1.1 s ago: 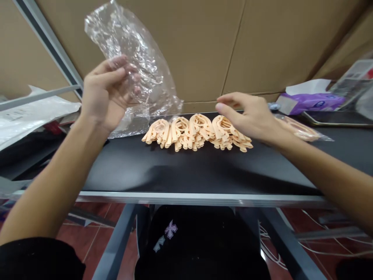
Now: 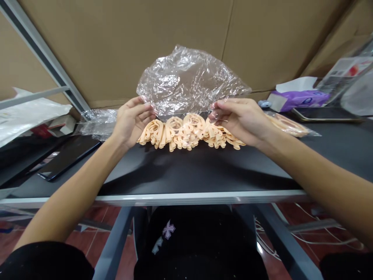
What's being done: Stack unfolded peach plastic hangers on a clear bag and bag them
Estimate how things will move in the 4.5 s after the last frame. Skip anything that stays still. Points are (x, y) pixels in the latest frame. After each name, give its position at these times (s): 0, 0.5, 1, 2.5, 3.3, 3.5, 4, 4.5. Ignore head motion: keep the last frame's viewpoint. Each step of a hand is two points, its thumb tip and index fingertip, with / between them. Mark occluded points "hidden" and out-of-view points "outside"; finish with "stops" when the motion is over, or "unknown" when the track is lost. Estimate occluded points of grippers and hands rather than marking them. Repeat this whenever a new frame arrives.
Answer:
clear plastic bag: (189, 87) (187, 117) (136, 160) (136, 173) (148, 179) (154, 182) (158, 184) (160, 182)
left hand: (152, 107)/(145, 100) (147, 98)/(144, 99) (100, 160)/(91, 145) (121, 170)/(132, 158) (126, 177)/(138, 162) (130, 180)/(142, 164) (136, 181)/(148, 166) (142, 182)/(151, 165)
right hand: (213, 104)/(213, 109) (210, 113)/(210, 112) (177, 142)/(176, 127) (164, 177)/(166, 176) (211, 139)/(218, 130) (208, 140)/(215, 128) (221, 136)/(219, 131) (223, 138)/(231, 120)

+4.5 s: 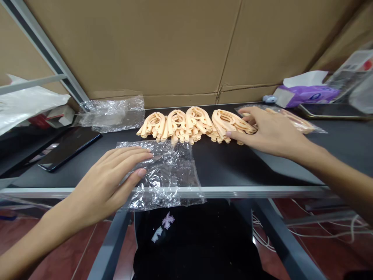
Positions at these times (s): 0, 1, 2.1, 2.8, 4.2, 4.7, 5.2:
clear plastic bag: (161, 175) (167, 183) (154, 178) (156, 178) (159, 179) (160, 179) (155, 180)
peach plastic folding hanger: (233, 122) (194, 162) (157, 161) (140, 159) (142, 158) (142, 159) (138, 159)
peach plastic folding hanger: hidden (225, 124) (225, 124) (225, 124) (230, 122) (237, 117) (215, 169)
left hand: (143, 174)/(153, 158) (155, 163)/(163, 154) (139, 163)/(141, 145) (141, 166)/(145, 149) (141, 179)/(153, 151) (142, 181)/(154, 155) (133, 167)/(138, 152)
right hand: (226, 132)/(235, 114) (208, 171)/(208, 147) (182, 168)/(182, 154) (166, 159)/(175, 150) (224, 134)/(229, 115) (241, 122)/(248, 107) (239, 181)/(228, 162)

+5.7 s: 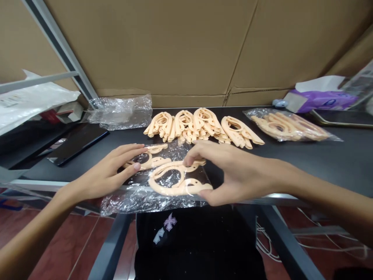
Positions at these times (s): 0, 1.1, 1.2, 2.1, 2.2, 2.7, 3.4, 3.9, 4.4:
clear plastic bag: (159, 180) (151, 179) (150, 179) (164, 177) stops
peach plastic folding hanger: (178, 178) (146, 185) stops
peach plastic folding hanger: (241, 130) (241, 130) (241, 130) (243, 129) (245, 129) (254, 126) (215, 160) (173, 155) (158, 155)
left hand: (143, 167)/(146, 151) (146, 168)/(148, 151) (148, 169)/(149, 150) (150, 167)/(152, 151) (149, 167)/(151, 150) (151, 166)/(151, 150) (147, 162)/(151, 153) (147, 161)/(152, 150) (144, 153)/(148, 145)
right hand: (202, 191)/(187, 171) (165, 165)/(174, 166) (165, 166)/(175, 166) (241, 143)/(247, 125) (246, 143)/(250, 125) (270, 132)/(268, 121) (238, 173)/(221, 151) (194, 167)/(181, 145) (185, 156)/(184, 147)

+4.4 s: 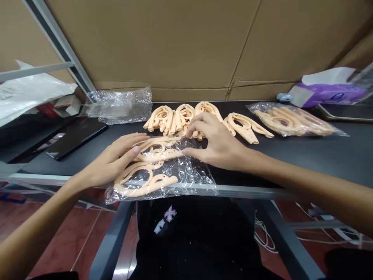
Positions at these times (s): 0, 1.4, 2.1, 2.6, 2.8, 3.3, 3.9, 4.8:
peach plastic folding hanger: (157, 149) (150, 150) (151, 150) (150, 152) (148, 152) hidden hidden hidden
peach plastic folding hanger: (246, 127) (246, 127) (255, 123) (232, 153) (204, 159) (160, 170) (153, 175) (143, 175)
left hand: (143, 147)/(147, 140) (142, 156)/(149, 142) (149, 170)/(153, 152) (145, 163)/(151, 150) (145, 161)/(152, 149) (147, 162)/(151, 149) (148, 163)/(155, 151) (148, 167)/(155, 154)
right hand: (185, 151)/(185, 141) (244, 138)/(258, 118) (254, 130)/(260, 118) (253, 157)/(245, 145) (227, 170)/(216, 153) (181, 173)/(172, 162) (174, 158)/(174, 161) (234, 129)/(232, 132)

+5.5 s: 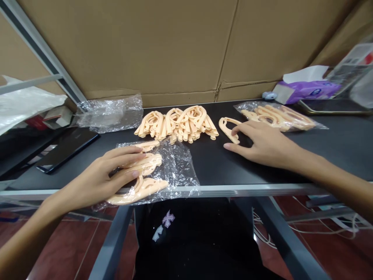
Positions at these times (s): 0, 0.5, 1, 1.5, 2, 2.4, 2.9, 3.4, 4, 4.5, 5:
clear plastic bag: (152, 173) (154, 172) (155, 172) (155, 174) (151, 173) (151, 171) (148, 172) (140, 174) (139, 174) (140, 174) (143, 176)
peach plastic folding hanger: (137, 183) (140, 184) (138, 185) (138, 185) (138, 185) (138, 185) (138, 185) (124, 187) (123, 186) (124, 187) (127, 188)
peach plastic folding hanger: (234, 131) (241, 136) (221, 157) (181, 156) (146, 162) (139, 160) (135, 159) (135, 155) (134, 156) (135, 155) (132, 158)
peach plastic folding hanger: hidden (199, 119) (199, 119) (199, 119) (199, 119) (199, 119) (199, 119) (199, 119) (197, 117) (197, 117) (209, 140)
left hand: (140, 174)/(148, 160) (135, 167)/(141, 158) (124, 158)/(129, 150) (125, 158)/(131, 150) (123, 158)/(130, 150) (124, 158)/(130, 151) (127, 164)/(131, 151) (124, 166)/(129, 149) (128, 168)/(130, 154) (127, 169)/(130, 153) (128, 167)/(131, 159)
right hand: (226, 144)/(231, 140) (239, 148)/(246, 135) (236, 167)/(239, 145) (198, 165)/(200, 145) (169, 168)/(169, 153) (167, 163)/(170, 164) (163, 160)/(166, 162) (222, 123)/(222, 122) (192, 130)/(186, 119) (188, 129)/(186, 126) (217, 154)/(209, 145)

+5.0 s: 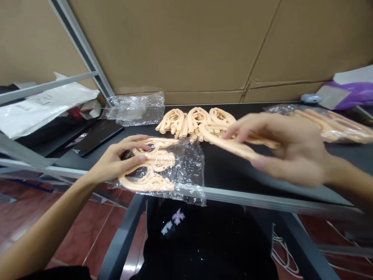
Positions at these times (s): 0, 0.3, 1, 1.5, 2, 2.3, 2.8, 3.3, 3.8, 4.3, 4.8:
clear plastic bag: (161, 170) (159, 171) (157, 172) (157, 167) (157, 168) (158, 169) (157, 168) (155, 168) (174, 185) (193, 185) (264, 196)
peach plastic folding hanger: (236, 141) (201, 180) (177, 172) (167, 164) (175, 159) (175, 157) (158, 155) (155, 152) (173, 158) (190, 156) (254, 166)
left hand: (149, 159)/(150, 152) (149, 157)/(150, 152) (147, 156)/(152, 146) (146, 155)/(151, 145) (146, 155)/(150, 145) (144, 150)/(150, 143) (145, 152)/(150, 142) (147, 154)/(153, 144) (162, 158)/(172, 147) (227, 260)/(212, 233) (282, 250)/(272, 254)
right hand: (244, 157)/(237, 146) (228, 205)/(211, 200) (202, 195)/(190, 193) (187, 181)/(171, 178) (187, 175)/(196, 162) (194, 167)/(198, 156) (176, 164)/(180, 155) (175, 166)/(178, 176) (209, 161)/(201, 158) (248, 159)/(243, 162) (342, 176)/(343, 184)

